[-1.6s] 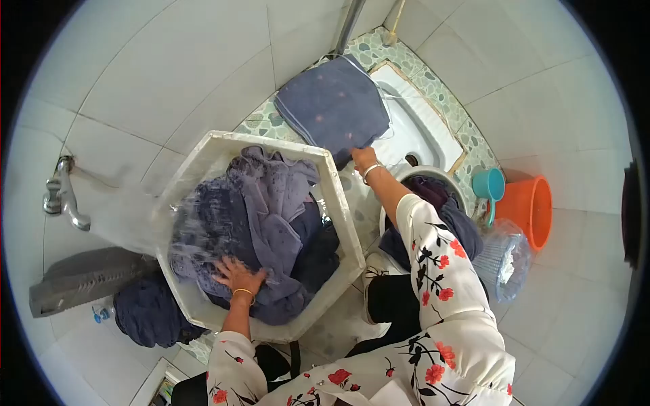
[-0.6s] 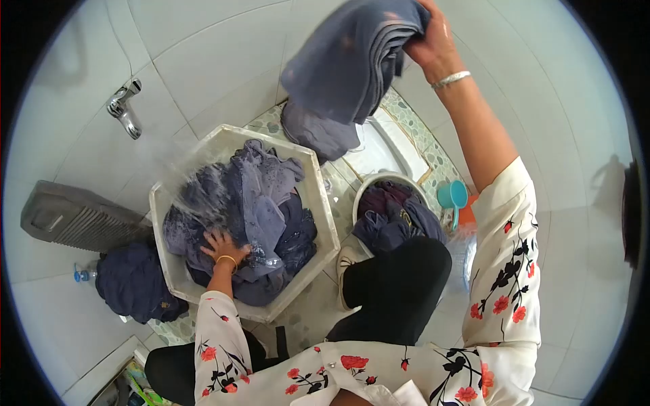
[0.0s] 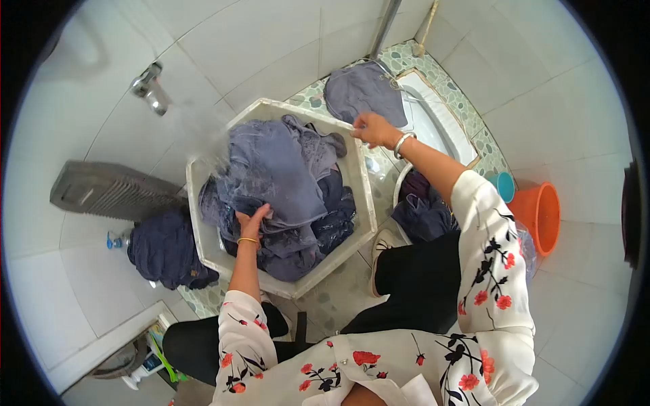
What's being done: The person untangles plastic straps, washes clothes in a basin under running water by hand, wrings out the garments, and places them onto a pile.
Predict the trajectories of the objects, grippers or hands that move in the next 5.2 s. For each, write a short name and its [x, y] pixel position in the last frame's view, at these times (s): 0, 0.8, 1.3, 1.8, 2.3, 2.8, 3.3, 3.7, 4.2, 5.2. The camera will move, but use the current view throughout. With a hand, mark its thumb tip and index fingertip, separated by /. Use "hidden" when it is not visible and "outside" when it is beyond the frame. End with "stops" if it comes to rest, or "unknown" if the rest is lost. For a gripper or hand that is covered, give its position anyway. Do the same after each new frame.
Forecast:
folded blue-gray cloth: [272, 173] [271, 174] [270, 170] [247, 159] stops
gray-purple cloth: [364, 94] [364, 92] [383, 48] [119, 93] [304, 188] [307, 184] [305, 189] [305, 187] [268, 246] [268, 246]
white plastic straps: [411, 99] [411, 99] [411, 99] [411, 99] [411, 99] [411, 99] [396, 111] [397, 75] [360, 102] [245, 176]
left hand: [265, 206]/[243, 206] [282, 201]/[238, 208] [276, 204]/[238, 204] [292, 157]/[253, 131] [285, 215]/[244, 203] [283, 211]/[251, 202] [277, 213]/[249, 203] [281, 215]/[249, 201] [331, 211]/[240, 141] [226, 205]/[228, 205]
right hand: [350, 135]/[355, 132] [370, 119]/[372, 117] outside unknown

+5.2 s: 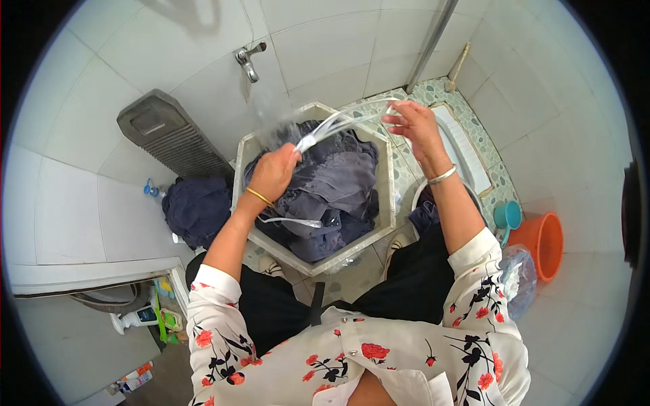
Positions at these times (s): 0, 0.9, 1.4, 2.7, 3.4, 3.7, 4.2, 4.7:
white plastic straps: [330, 125] [321, 149] [320, 152] [381, 104] [355, 143] [340, 167] [359, 167] [334, 165]
left hand: [297, 153]/[295, 157] [296, 165]/[298, 158] [295, 168]/[295, 167] [273, 155]/[282, 155] [307, 166]/[303, 154] [313, 159]/[315, 151] [334, 190]/[341, 183] [317, 158]/[315, 151]
right hand: [398, 103]/[393, 103] [352, 142]/[352, 145] [353, 143]/[352, 144] [457, 97]/[458, 100] [412, 99]/[405, 106] [364, 133]/[356, 136] [336, 143]/[331, 142] [341, 152]/[338, 149]

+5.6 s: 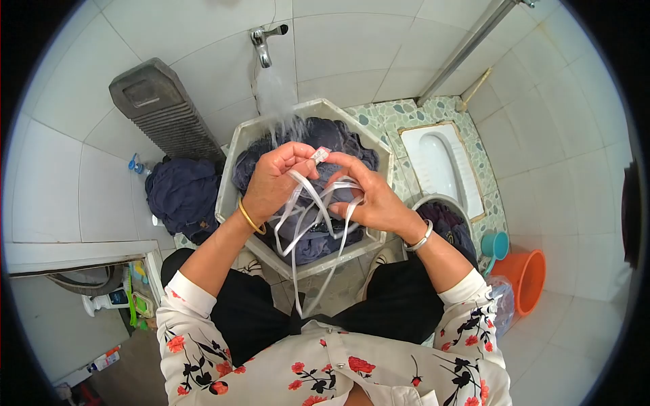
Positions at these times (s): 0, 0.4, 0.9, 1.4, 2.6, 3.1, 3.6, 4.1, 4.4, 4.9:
white plastic straps: [318, 206] [316, 194] [324, 199] [323, 194] [330, 201] [329, 202] [301, 174] [119, 338] outside hidden
left hand: [313, 162]/[319, 158] [308, 170]/[316, 160] [315, 171]/[318, 168] [324, 178]/[326, 178] [327, 187]/[331, 182] [322, 202]/[326, 187] [298, 176]/[308, 171] [113, 350]/[121, 355] [125, 401]/outside [114, 281]/[95, 272]
right hand: [337, 213]/[329, 158] [341, 215]/[326, 166] [353, 179]/[337, 169] [340, 179]/[346, 168] [341, 189]/[343, 180] [350, 183]/[350, 184] [353, 159]/[345, 146] [345, 184]/[341, 185] [344, 193]/[341, 195] [364, 189]/[362, 191]

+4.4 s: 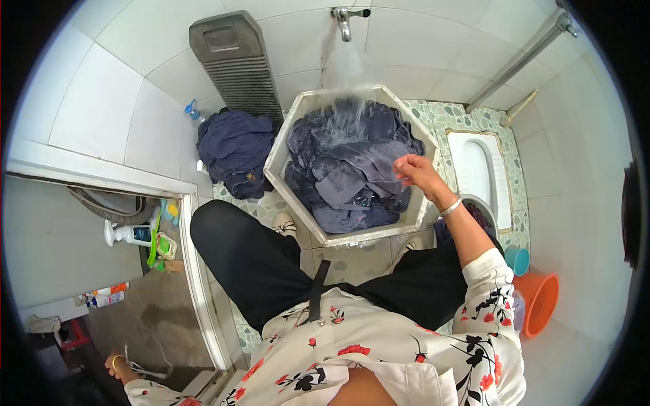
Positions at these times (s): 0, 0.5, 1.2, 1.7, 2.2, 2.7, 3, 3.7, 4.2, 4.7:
left hand: [117, 339]/[111, 345] [145, 213]/[128, 200] [290, 190]/[294, 173] [298, 176]/[304, 159] stops
right hand: [398, 163]/[394, 166] [417, 162]/[414, 165] [407, 175]/[407, 173] [394, 179]/[395, 177] [393, 182]/[394, 180] [392, 183]/[394, 180] stops

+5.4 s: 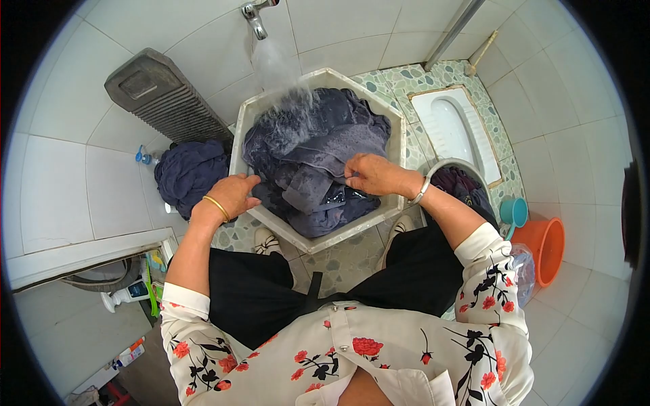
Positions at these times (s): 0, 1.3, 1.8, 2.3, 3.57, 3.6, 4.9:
dark navy garment: hidden hidden hidden hidden [343, 148] [343, 147] [316, 166]
right hand: [349, 183]/[351, 176] [351, 183]/[351, 175] [349, 150]/[348, 123] [307, 107]/[317, 93] [356, 155]/[357, 135] [356, 156]/[359, 137] [316, 152]/[324, 136]

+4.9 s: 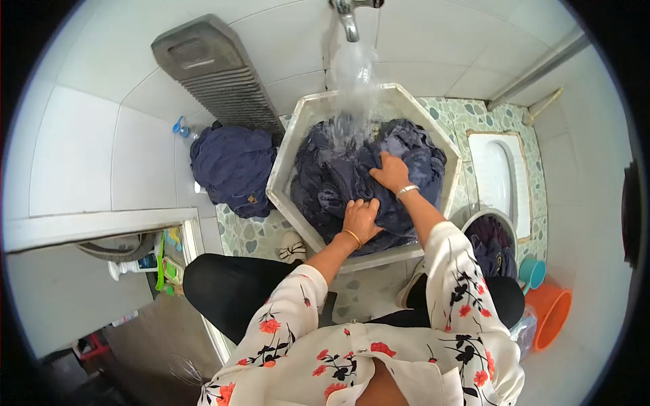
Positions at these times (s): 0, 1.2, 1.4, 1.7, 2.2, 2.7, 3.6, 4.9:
dark gray washboard: [215, 75] [223, 70] [236, 62] [233, 63] [237, 63] [229, 60] stops
dark navy garment: [368, 188] [376, 185] [376, 186] [378, 185] [375, 179] [385, 193] [408, 125] [373, 163]
left hand: [378, 226]/[373, 210] [225, 24]/[208, 2] [233, 20]/outside [225, 22]/outside [230, 37]/[228, 9] [268, 125]/[266, 104] [364, 111]/[345, 84] [358, 161]/[347, 158]
right hand: [370, 173]/[382, 157] [385, 189]/[394, 172] [385, 187]/[394, 171] [385, 186]/[394, 170] [388, 173]/[396, 162] [413, 176]/[410, 175] [484, 105]/[464, 95] [373, 142]/[381, 148]

